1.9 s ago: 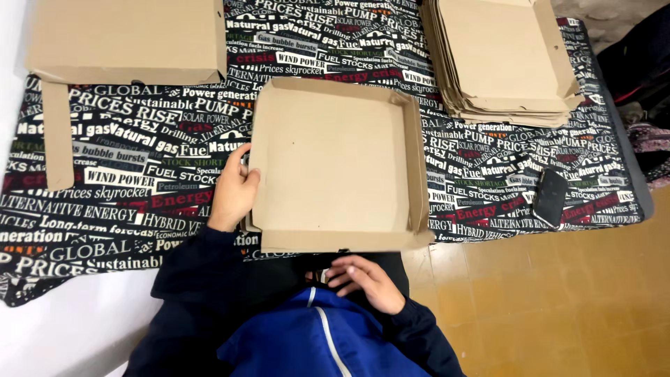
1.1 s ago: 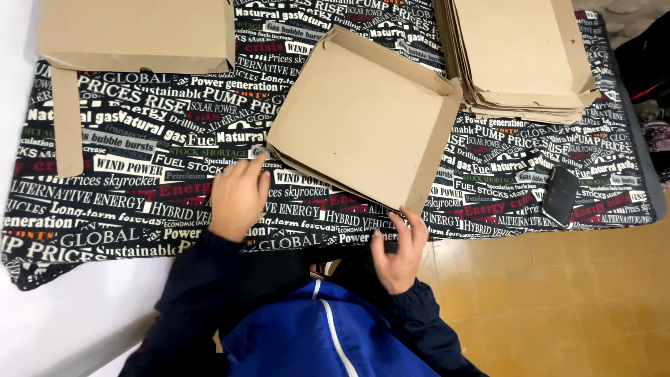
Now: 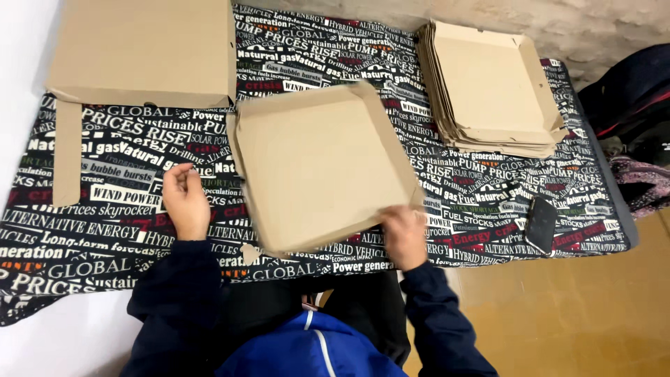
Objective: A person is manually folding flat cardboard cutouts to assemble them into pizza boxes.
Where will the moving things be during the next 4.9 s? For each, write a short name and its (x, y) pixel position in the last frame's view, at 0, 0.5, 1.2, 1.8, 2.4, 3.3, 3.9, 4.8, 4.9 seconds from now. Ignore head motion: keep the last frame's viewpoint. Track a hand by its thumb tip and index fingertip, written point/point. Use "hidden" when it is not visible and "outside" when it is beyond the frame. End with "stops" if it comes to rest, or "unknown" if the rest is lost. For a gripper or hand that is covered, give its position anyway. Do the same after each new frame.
flattened cardboard pizza box tray: (322, 168) (337, 163) (345, 161) (357, 159) (363, 163) (346, 215) (369, 229) (451, 165) (498, 157)
left hand: (193, 171)/(191, 165) (233, 188)/(232, 184) (247, 191)/(247, 172) (276, 191)/(261, 187) (269, 190)/(272, 186) (273, 198)/(263, 177) (302, 219)/(306, 204) (304, 226)/(309, 219) (304, 226)/(308, 219)
right hand: (381, 219)/(374, 218) (309, 261)/(323, 226) (369, 253)/(371, 245) (389, 246)/(395, 241) (339, 240)/(339, 220) (353, 302)/(352, 286) (426, 311)/(389, 285) (454, 275)/(464, 269) (480, 266)/(492, 261)

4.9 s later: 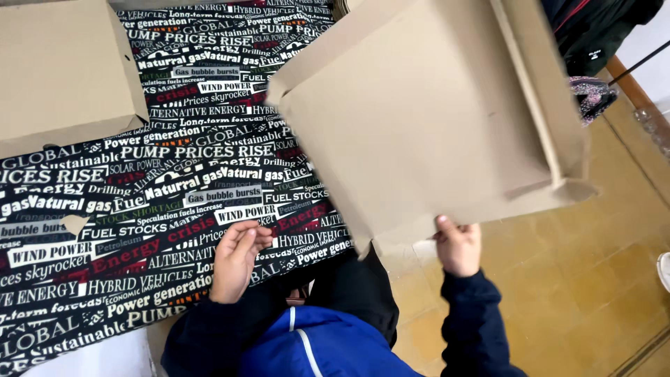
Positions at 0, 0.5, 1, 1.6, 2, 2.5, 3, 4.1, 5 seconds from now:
flattened cardboard pizza box tray: (429, 110) (509, 27) (416, 38) (415, 37) (413, 34) stops
left hand: (253, 231)/(256, 223) (275, 238)/(272, 229) (284, 235)/(283, 233) (286, 235)/(285, 233) (287, 236)/(288, 234) stops
right hand: (437, 219)/(448, 212) (491, 97)/(505, 79) (433, 84)/(440, 84) (439, 85)/(438, 93) (428, 84)/(431, 94) (422, 90)/(439, 85) (400, 96)/(414, 81) (384, 107)/(411, 91) (403, 100)/(428, 96)

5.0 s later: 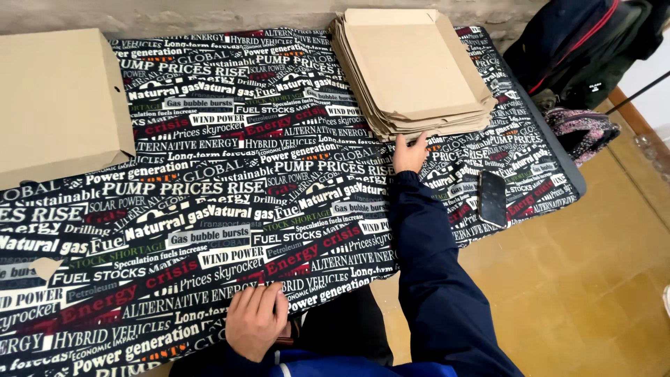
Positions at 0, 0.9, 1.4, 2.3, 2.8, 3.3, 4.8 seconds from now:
cardboard pizza box lid: (58, 103) (58, 103) (58, 103) (58, 103) (58, 103) (58, 103) (20, 101)
left hand: (278, 288)/(279, 287) (278, 288)/(280, 286) (278, 288)/(280, 286) (284, 298)/(286, 292) (151, 229)/(140, 217) (82, 175)/(76, 172) (97, 174)/(93, 177)
right hand: (403, 135)/(429, 132) (409, 135)/(430, 133) (412, 135)/(431, 131) (376, 150)/(410, 134) (305, 182)/(320, 158) (284, 187)/(290, 161) (57, 162)/(43, 119)

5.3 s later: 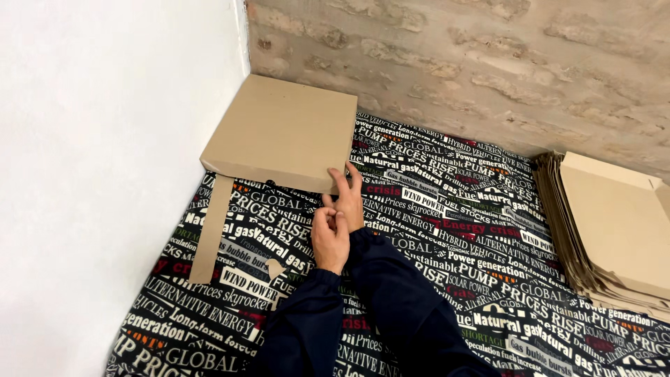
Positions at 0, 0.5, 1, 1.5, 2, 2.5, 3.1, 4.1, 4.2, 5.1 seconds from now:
cardboard pizza box lid: (283, 131) (311, 142) (398, 178) (393, 185) (415, 191) (419, 193) (432, 193) (534, 172) (555, 176) (524, 239)
cardboard pizza box base: hidden hidden hidden hidden hidden hidden (402, 242) (424, 196) (419, 191) (395, 151)
left hand: (339, 214)/(334, 215) (340, 213)/(340, 220) (342, 213)/(343, 223) (340, 213)/(345, 222) (336, 216)/(330, 205) (352, 221)/(354, 205) (372, 232)/(365, 213) (347, 218)/(342, 208) (339, 215)/(336, 204) (301, 206)/(301, 200)
right hand: (326, 196)/(329, 170) (352, 211)/(360, 187) (432, 259)/(443, 243) (436, 272)/(454, 254) (481, 274)/(495, 256) (468, 266)/(489, 255) (486, 266)/(504, 255) (530, 270)/(527, 268) (535, 270)/(530, 269) (447, 273)/(420, 289)

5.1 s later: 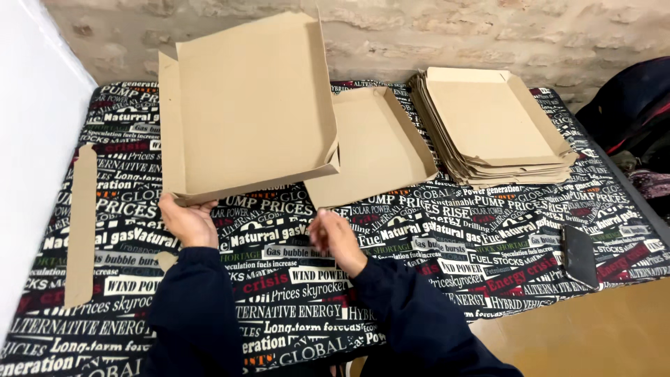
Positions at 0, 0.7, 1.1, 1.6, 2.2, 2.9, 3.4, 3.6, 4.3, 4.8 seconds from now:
cardboard pizza box lid: (366, 147) (366, 147) (366, 147) (366, 147) (366, 147) (354, 147) (348, 146) (346, 146) (323, 150) (320, 153)
cardboard pizza box base: (249, 107) (354, 124) (359, 145) (369, 143) (356, 144) (351, 144) (345, 142) (343, 142) (321, 146) (319, 150)
left hand: (164, 189)/(170, 184) (295, 200)/(288, 182) (328, 206)/(312, 185) (330, 206)/(326, 183) (321, 208)/(320, 192) (314, 205)/(312, 191) (296, 201)/(293, 186) (290, 199)/(285, 184) (257, 188)/(252, 183) (259, 191)/(248, 184)
right hand: (326, 205)/(309, 228) (451, 172)/(441, 160) (432, 161)/(441, 160) (446, 162)/(456, 161) (429, 170)/(437, 159) (427, 173)/(429, 155) (412, 175)/(415, 156) (402, 174)/(411, 161) (380, 181)/(391, 170) (380, 185)/(389, 168)

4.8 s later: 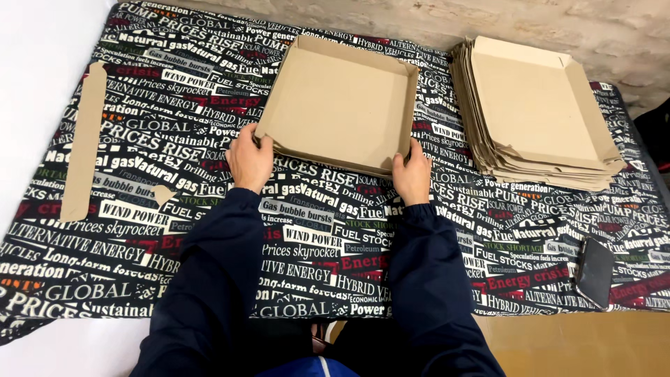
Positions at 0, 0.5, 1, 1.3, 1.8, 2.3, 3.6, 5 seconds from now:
cardboard pizza box lid: (339, 107) (342, 108) (361, 104) (381, 110) (385, 113) (335, 111) (319, 105) (345, 129)
cardboard pizza box base: (339, 105) (342, 106) (361, 101) (381, 107) (387, 111) (338, 109) (319, 102) (346, 126)
left hand: (269, 138)/(259, 129) (260, 145)/(258, 132) (279, 149)/(276, 135) (335, 179)/(329, 162) (298, 155)/(299, 145) (240, 121)/(234, 116) (254, 130)/(256, 126) (244, 125)/(249, 122)
right hand: (398, 154)/(411, 138) (402, 155)/(412, 136) (459, 138)/(446, 138) (405, 145)/(420, 152) (416, 148)/(434, 149) (405, 144)/(414, 133) (460, 145)/(394, 123) (410, 153)/(432, 130)

